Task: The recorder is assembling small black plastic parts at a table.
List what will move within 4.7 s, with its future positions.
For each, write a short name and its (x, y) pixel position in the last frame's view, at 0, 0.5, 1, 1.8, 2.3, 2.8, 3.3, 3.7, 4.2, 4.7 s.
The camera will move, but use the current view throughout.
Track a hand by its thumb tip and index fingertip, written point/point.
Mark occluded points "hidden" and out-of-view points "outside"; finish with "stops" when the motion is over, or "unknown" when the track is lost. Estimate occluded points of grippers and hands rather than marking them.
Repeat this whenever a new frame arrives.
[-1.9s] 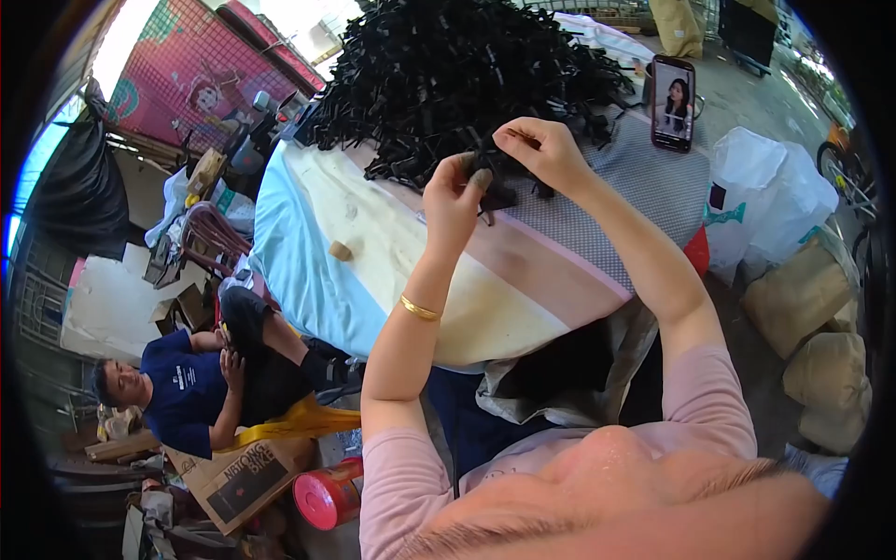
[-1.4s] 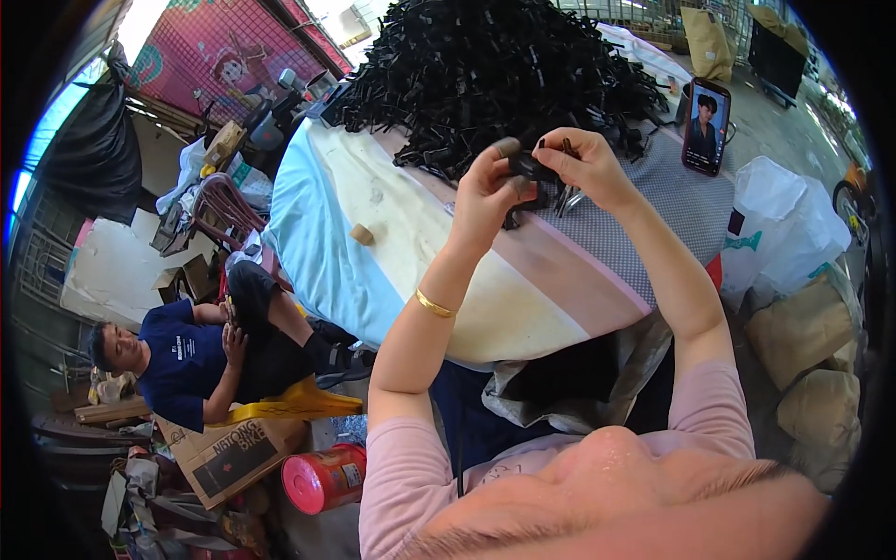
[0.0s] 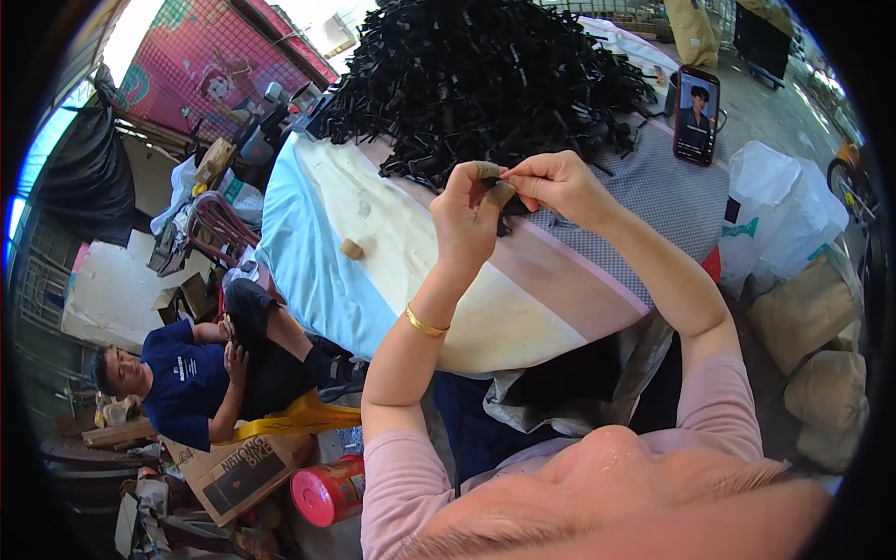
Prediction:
small metal trimming blade: (515, 174) (540, 160) (542, 169) (521, 178) (557, 180) (532, 178) (524, 168) (518, 172) (516, 175) (539, 155)
small black plastic part: (491, 182) (515, 177) (525, 190) (496, 186) (553, 260) stops
small black plastic part: hidden hidden hidden hidden hidden (504, 169) (480, 171) (497, 178) (496, 179) (529, 181)
left hand: (502, 185)/(492, 172) (519, 200)/(506, 142) (519, 202)/(520, 192) (506, 187)/(497, 177) (551, 267)/(549, 242) (490, 171)/(505, 167) (491, 182)/(479, 156) (514, 184)/(499, 166) (509, 185)/(489, 164) (520, 226)/(511, 174)
right hand: (510, 178)/(501, 184) (519, 173)/(519, 161) (529, 172)/(516, 170) (517, 179)/(515, 191) (544, 192)/(565, 178) (529, 189)/(514, 167) (534, 160)/(519, 152) (519, 178)/(510, 181) (513, 172)/(509, 182) (531, 165)/(526, 161)

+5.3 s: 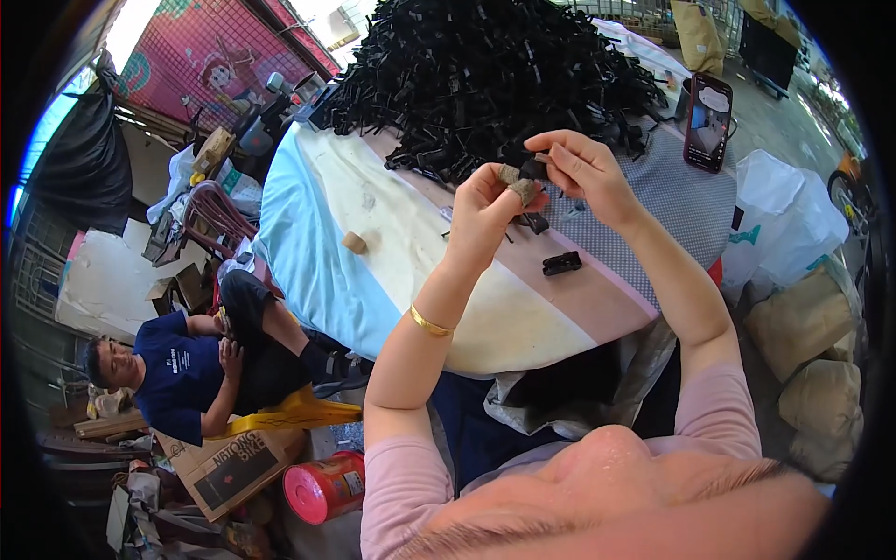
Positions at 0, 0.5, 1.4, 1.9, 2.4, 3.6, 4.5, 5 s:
small metal trimming blade: (543, 157) (540, 173) (542, 189) (548, 164) (531, 168) (538, 165) (530, 171) (529, 173)
small black plastic part: (531, 169) (515, 179) (539, 260) stops
small black plastic part: hidden hidden hidden (528, 161) (508, 167) (496, 162) (512, 173) (508, 179)
left hand: (524, 184)/(522, 181) (525, 180)/(516, 167) (547, 257)/(542, 235) (536, 204)/(515, 140) (523, 183)/(500, 154) (489, 161)/(486, 147) (527, 186)/(512, 162) (522, 183)/(506, 167)
right hand: (548, 153)/(529, 161) (536, 169)/(538, 179) (545, 202)/(541, 192) (545, 178)/(544, 184) (526, 166)/(532, 188) (530, 177)/(529, 173) (530, 174)/(521, 181) (528, 176)/(519, 183)

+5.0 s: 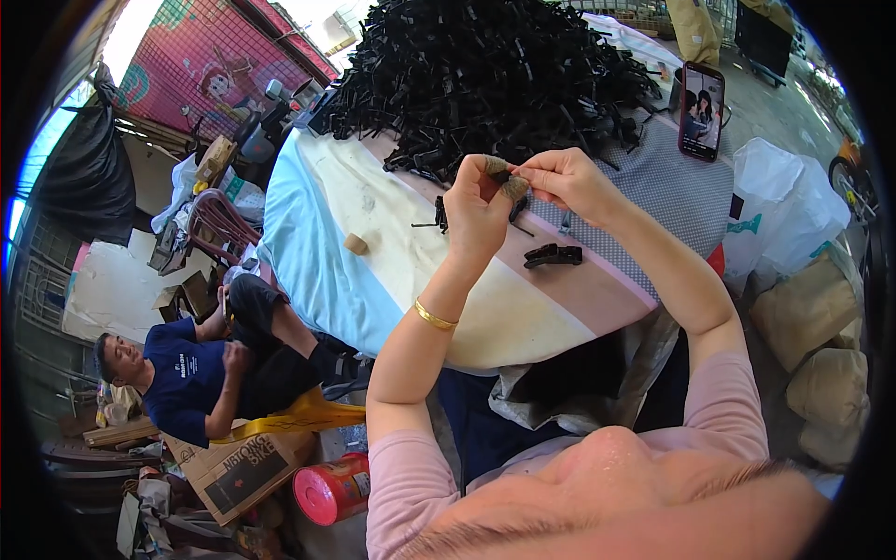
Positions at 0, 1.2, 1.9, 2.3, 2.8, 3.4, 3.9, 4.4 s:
small metal trimming blade: (521, 169) (530, 168) (525, 168) (522, 169) (534, 146) (532, 167) (529, 168) (543, 160)
small black plastic part: (500, 176) (538, 240) stops
small black plastic part: (518, 209) (514, 176) (503, 173) (501, 176) (536, 177) (516, 165) (506, 170) (532, 238)
left hand: (515, 180)/(498, 165) (531, 189)/(522, 160) (517, 179)/(510, 161) (519, 178)/(506, 155) (530, 206)/(513, 147) (523, 182)/(512, 171) (514, 178)/(507, 167) (504, 213)/(501, 185)
right hand: (520, 172)/(511, 180) (518, 176)/(522, 171) (521, 170)/(518, 178) (523, 166)/(515, 176) (529, 160)/(529, 154) (532, 154)/(527, 160) (524, 168)/(524, 177) (540, 163)/(548, 172)

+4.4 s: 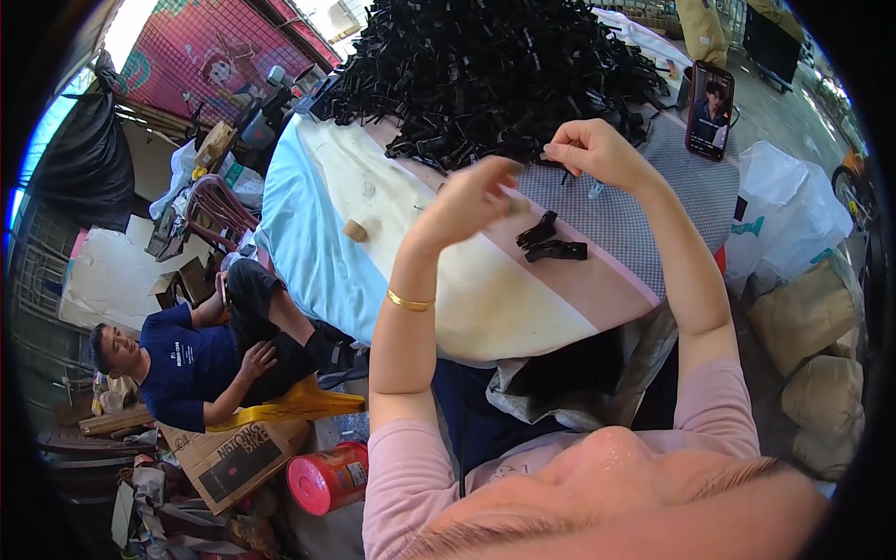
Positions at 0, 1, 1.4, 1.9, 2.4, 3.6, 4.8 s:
small metal trimming blade: (549, 151) (532, 183) (545, 155) (527, 157) (523, 159) (536, 148) (534, 152)
small black plastic part: hidden (492, 153) (529, 168) (509, 160) (506, 162) (528, 159) (565, 235)
left hand: (508, 203)/(506, 175) (503, 167)/(492, 147) (541, 185)/(531, 155) (524, 171)/(510, 150) (520, 170)/(501, 149) (526, 170)/(519, 167) (438, 188)/(415, 177)
right hand: (546, 155)/(553, 164) (519, 194)/(521, 181) (522, 160)/(530, 159) (529, 164)/(522, 172) (524, 161)/(517, 172) (539, 146)/(531, 147) (538, 148)/(538, 157)

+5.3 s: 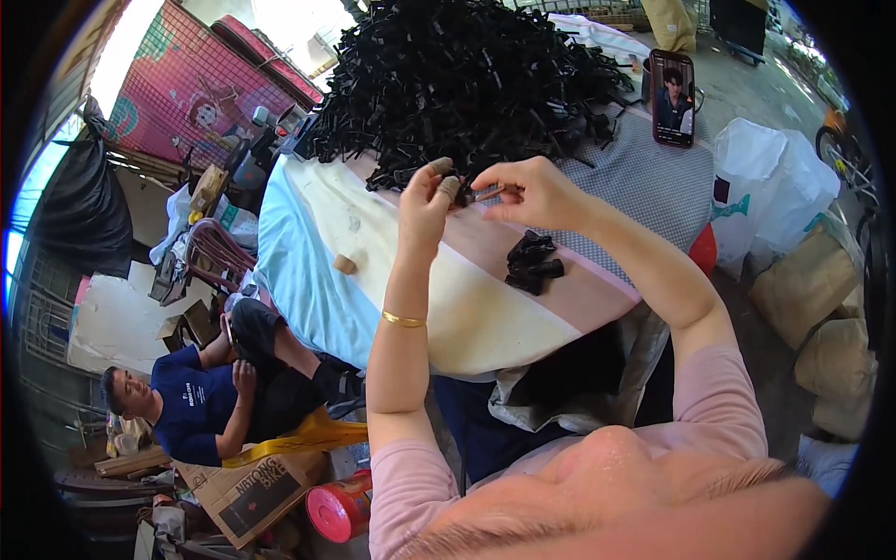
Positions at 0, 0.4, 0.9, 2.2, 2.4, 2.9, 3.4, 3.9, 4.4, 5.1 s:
small metal trimming blade: (490, 193) (506, 178) (496, 166) (492, 184) (491, 187) (504, 175) (491, 183) (494, 179) (535, 166) (494, 165)
small black plastic part: (456, 190) (485, 199) (481, 177) (464, 174) (442, 180) (488, 187) (470, 184) (474, 185) (521, 237) (499, 232)
left hand: (451, 176)/(451, 165) (476, 187)/(482, 171) (497, 200)/(475, 163) (475, 180)/(466, 168) (424, 176)/(434, 164) (502, 201)/(494, 176) (486, 191)/(468, 175) (489, 191)/(472, 176) (515, 247)/(528, 236) (484, 185)/(461, 158)
right hand: (491, 214)/(483, 193) (488, 198)/(487, 184) (489, 178)/(494, 172) (488, 182)/(484, 189) (489, 200)/(489, 185) (489, 183)/(498, 181) (490, 181)/(482, 192) (496, 177)/(490, 188) (536, 171)/(540, 165) (495, 159)/(486, 169)

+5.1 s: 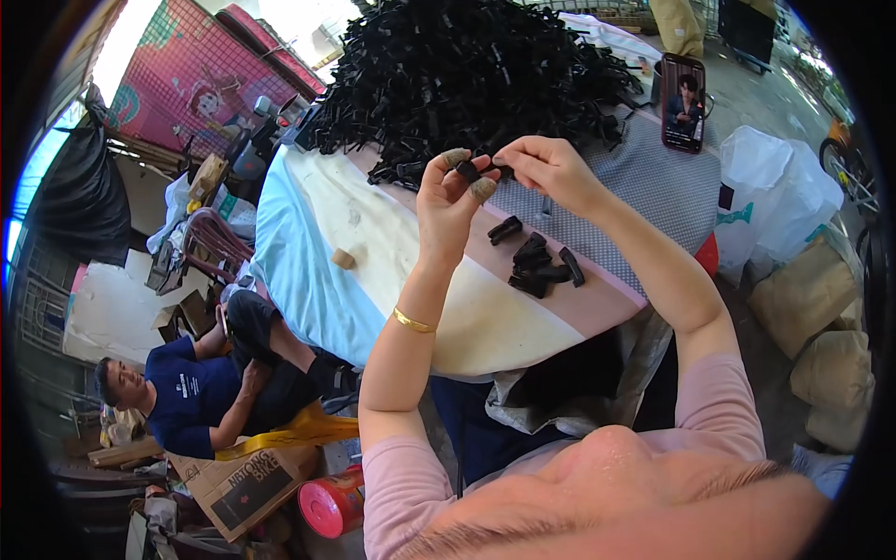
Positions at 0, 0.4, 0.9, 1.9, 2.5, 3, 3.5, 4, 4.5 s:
small metal trimming blade: (503, 162) (505, 172) (501, 179) (525, 167) (501, 178) (505, 178) (523, 180) (507, 189) (502, 170)
small black plastic part: (469, 171) (483, 176) (480, 186) (512, 197) (481, 184) (478, 189) (530, 247) stops
left hand: (492, 183)/(469, 154) (502, 188)/(490, 160) (499, 192)/(489, 174) (504, 225)/(491, 170) (498, 188)/(486, 182) (493, 191)/(480, 178) (539, 233)/(524, 230) (469, 179)/(485, 153) (496, 188)/(473, 165)
right hand: (505, 157)/(495, 166) (504, 176)/(496, 181) (501, 183)/(495, 190) (515, 182)/(505, 176) (511, 172)/(506, 177) (504, 185)/(498, 194) (522, 184)/(524, 175) (499, 206)/(497, 194) (509, 168)/(505, 171)

